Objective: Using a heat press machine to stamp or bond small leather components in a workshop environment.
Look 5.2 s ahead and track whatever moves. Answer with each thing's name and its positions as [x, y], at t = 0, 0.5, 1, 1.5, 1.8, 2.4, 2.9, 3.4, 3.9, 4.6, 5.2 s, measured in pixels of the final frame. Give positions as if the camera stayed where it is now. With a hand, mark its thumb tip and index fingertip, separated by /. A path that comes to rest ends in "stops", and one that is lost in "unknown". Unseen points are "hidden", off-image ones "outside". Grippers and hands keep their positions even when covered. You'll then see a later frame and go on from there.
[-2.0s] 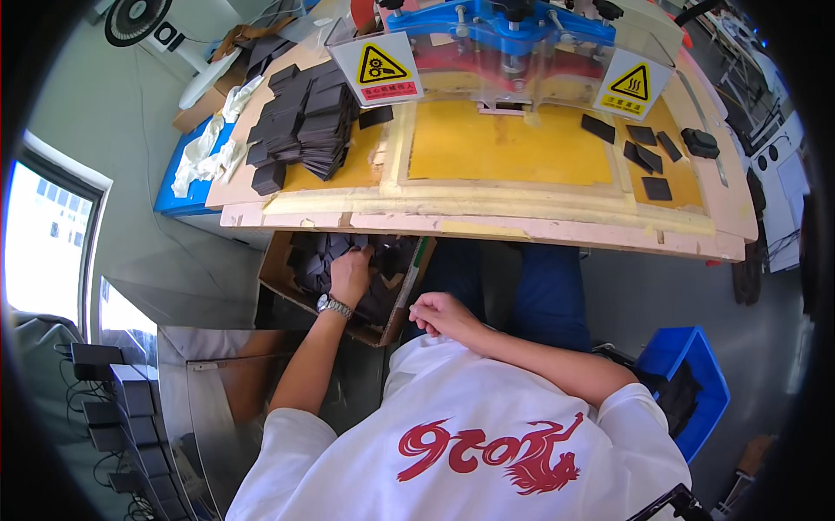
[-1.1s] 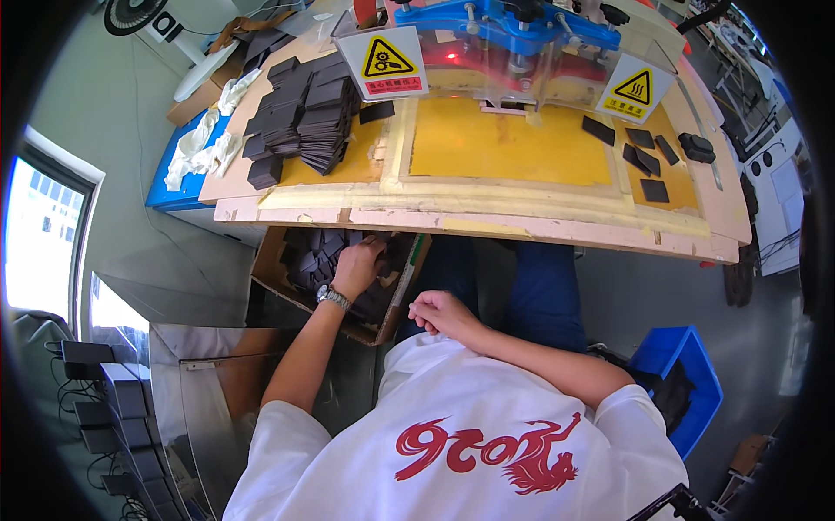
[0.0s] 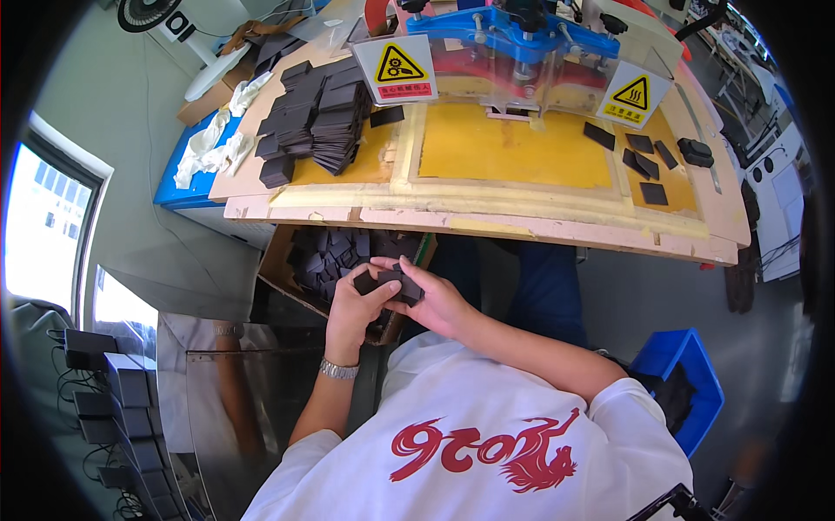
small stack of dark leather pieces: [395, 284] [401, 279] [420, 283] [440, 299] [440, 299] [439, 303] [438, 296] [455, 291] [455, 297] [451, 298] [443, 295]
left hand: [398, 286]/[386, 287] [398, 276]/[391, 283] [423, 301]/[411, 290] [377, 255]/[375, 251] [403, 258]/[384, 239] [378, 250]/[367, 245] [431, 303]/[429, 281] [444, 299]/[442, 284] [424, 256]/[405, 237] [388, 252]/[380, 248] [429, 283]/[428, 275]
right hand: [405, 259]/[376, 263] [417, 264]/[399, 263] [411, 274]/[396, 266] [427, 283]/[415, 278] [424, 287]/[416, 288] [421, 281]/[417, 291] [425, 276]/[425, 282] [457, 269]/[445, 276] [446, 276]/[438, 281] [443, 267]/[434, 288] [440, 240]/[414, 282]

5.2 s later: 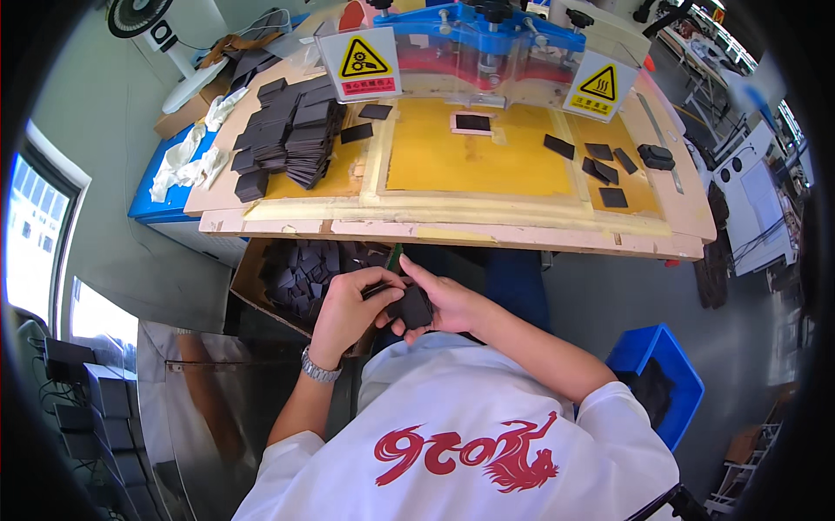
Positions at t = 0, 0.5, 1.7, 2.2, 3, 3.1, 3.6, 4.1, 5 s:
small stack of dark leather pieces: [414, 306] [530, 258] [504, 152] [589, 206] [526, 187] [524, 187] [522, 178] [503, 156] [491, 164]
dark rectangular leather piece: [472, 122] [472, 122] [473, 129] [558, 148] stops
dark rectangular leather piece: hidden [387, 223] [411, 151] [423, 156] [486, 158] [481, 159] [471, 147] [474, 128] [475, 129]
left hand: [400, 295]/[398, 288] [407, 212]/[426, 212] [434, 161]/[440, 155] [447, 168]/[447, 164] [466, 176]/[465, 155] [470, 183]/[467, 160] [464, 162]/[463, 140] [426, 157]/[447, 130] [436, 156]/[454, 128]
right hand: [409, 253]/[384, 296] [519, 218]/[497, 238] [486, 129]/[487, 136] [569, 159]/[570, 181] [498, 162]/[500, 175] [494, 158]/[496, 173] [499, 160]/[484, 153] [482, 140]/[479, 135] [488, 166]/[486, 141]

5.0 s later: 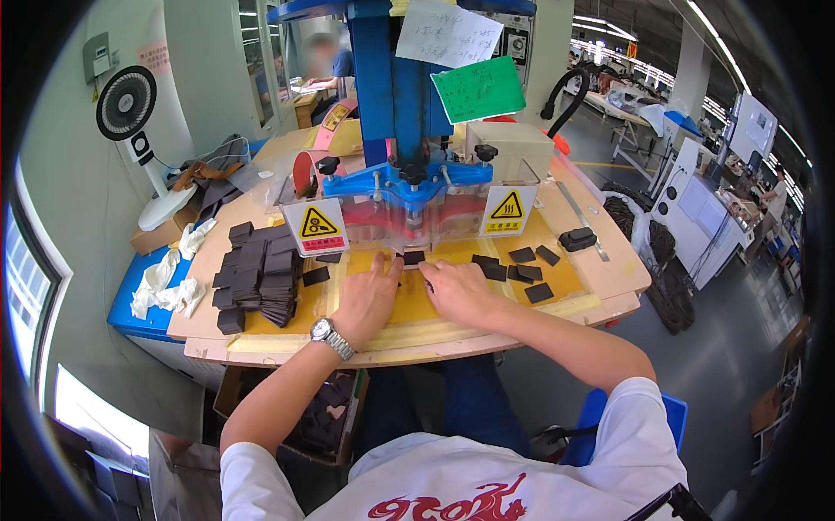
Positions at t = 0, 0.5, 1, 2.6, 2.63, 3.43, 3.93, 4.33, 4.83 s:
small stack of dark leather pieces: [431, 285] [430, 289] hidden [429, 343] [431, 343] [437, 381] [427, 362] [435, 352] [422, 304]
left hand: [383, 286]/[396, 260] [386, 294]/[405, 261] [383, 291]/[395, 261] [406, 325]/[410, 299] [409, 326]/[411, 300] [444, 402]/[455, 329] [440, 389]/[441, 327] [428, 374]/[442, 337] [411, 316]/[416, 282]
right hand: [429, 287]/[425, 266] [428, 290]/[420, 266] [427, 282]/[429, 259] [409, 334]/[402, 337] [411, 334]/[404, 337] [420, 348]/[405, 347] [413, 380]/[397, 355] [420, 372]/[398, 328] [428, 317]/[428, 290]

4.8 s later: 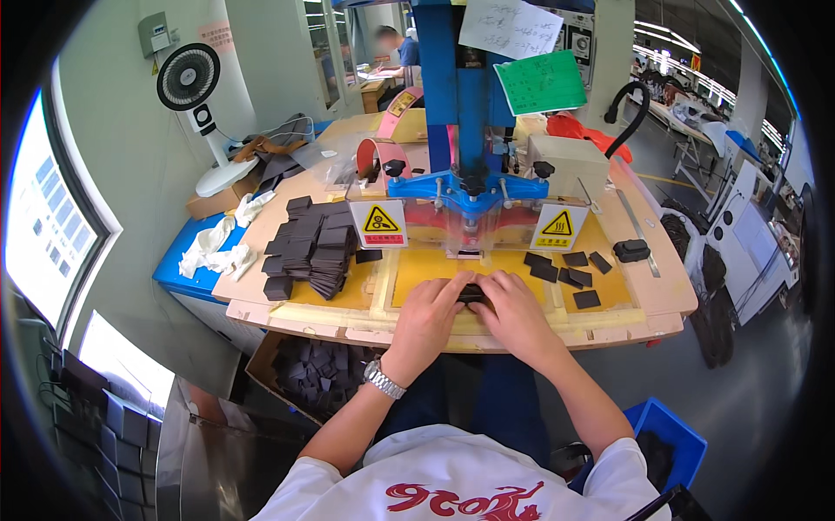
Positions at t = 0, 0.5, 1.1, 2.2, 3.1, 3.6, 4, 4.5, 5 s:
small stack of dark leather pieces: [471, 293] [465, 289] [465, 290] [468, 307] [468, 300] [475, 326] [466, 347] [405, 337] [363, 309]
left hand: [459, 304]/[468, 270] [454, 304]/[455, 268] [456, 302]/[460, 263] [458, 323]/[467, 292] [462, 315]/[454, 299] [460, 341]/[452, 325] [471, 367]/[456, 358] [419, 353]/[406, 331] [326, 321]/[319, 307]
right hand: [475, 307]/[479, 280] [469, 306]/[472, 279] [466, 302]/[465, 278] [459, 308]/[466, 272] [459, 308]/[460, 278] [458, 341]/[468, 306] [458, 363]/[470, 332] [421, 342]/[418, 322] [380, 304]/[373, 292]

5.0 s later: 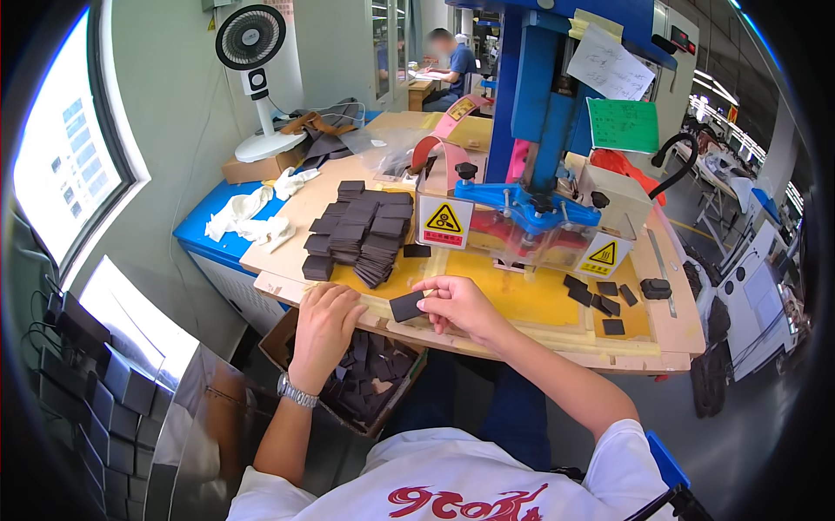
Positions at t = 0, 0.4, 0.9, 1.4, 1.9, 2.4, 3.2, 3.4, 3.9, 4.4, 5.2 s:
small stack of dark leather pieces: [407, 306] [405, 303] [404, 297] [381, 283] stops
dark rectangular leather piece: [513, 266] [513, 266] [513, 266] [513, 266] [513, 266] [513, 266] [513, 266] [513, 266] [508, 261] [573, 286] [573, 286]
dark rectangular leather piece: hidden hidden hidden hidden hidden hidden [472, 313] [462, 294] [472, 298] [481, 298] [501, 263]
left hand: [364, 312]/[359, 297] [377, 297]/[378, 284] [378, 294]/[378, 279] [349, 287]/[349, 283] [362, 295]/[355, 274] [368, 294]/[365, 269] [469, 324]/[472, 301] [465, 311]/[463, 289] [472, 314]/[467, 290] [478, 311]/[475, 290] [476, 289]/[480, 263]
right hand: [420, 304]/[413, 291] [417, 302]/[412, 294] [417, 295]/[415, 293] [391, 280]/[395, 281] [398, 289]/[402, 286] [398, 304]/[396, 286] [493, 328]/[496, 305] [515, 282]/[511, 283] [517, 264]/[516, 270] [554, 325]/[552, 297] [516, 284]/[518, 262]

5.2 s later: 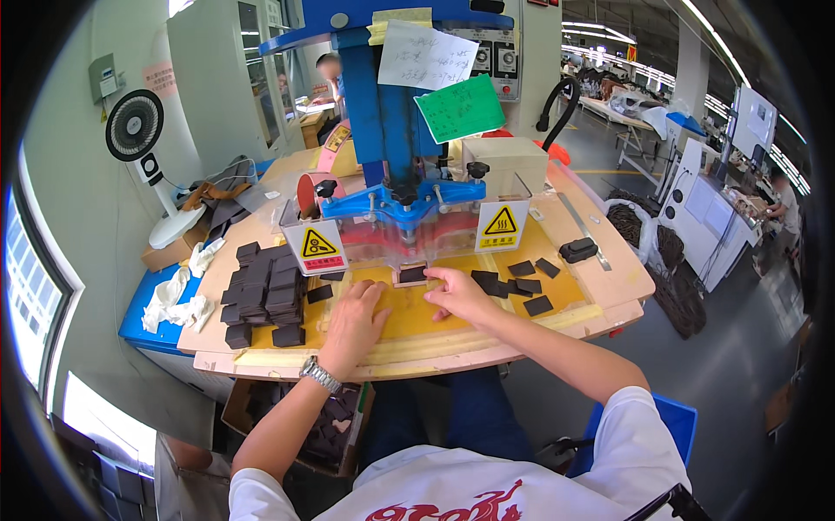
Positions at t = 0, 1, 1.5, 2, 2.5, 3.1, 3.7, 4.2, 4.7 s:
dark rectangular leather piece: hidden hidden hidden hidden hidden hidden hidden [349, 400] [321, 400]
left hand: [386, 311]/[382, 285] [395, 293]/[397, 269] [392, 296]/[398, 272] [392, 302]/[402, 278] [378, 361]/[384, 346] [346, 412]/[336, 396] [354, 401]/[344, 393] [356, 405]/[347, 394] [331, 401]/[330, 398]
right hand: [426, 293]/[425, 270] [420, 292]/[425, 265] [427, 298]/[426, 278] [428, 299]/[423, 279] [440, 330]/[430, 312] [417, 428]/[412, 424] [418, 435]/[414, 431] [419, 435]/[413, 431] [398, 426]/[390, 422]

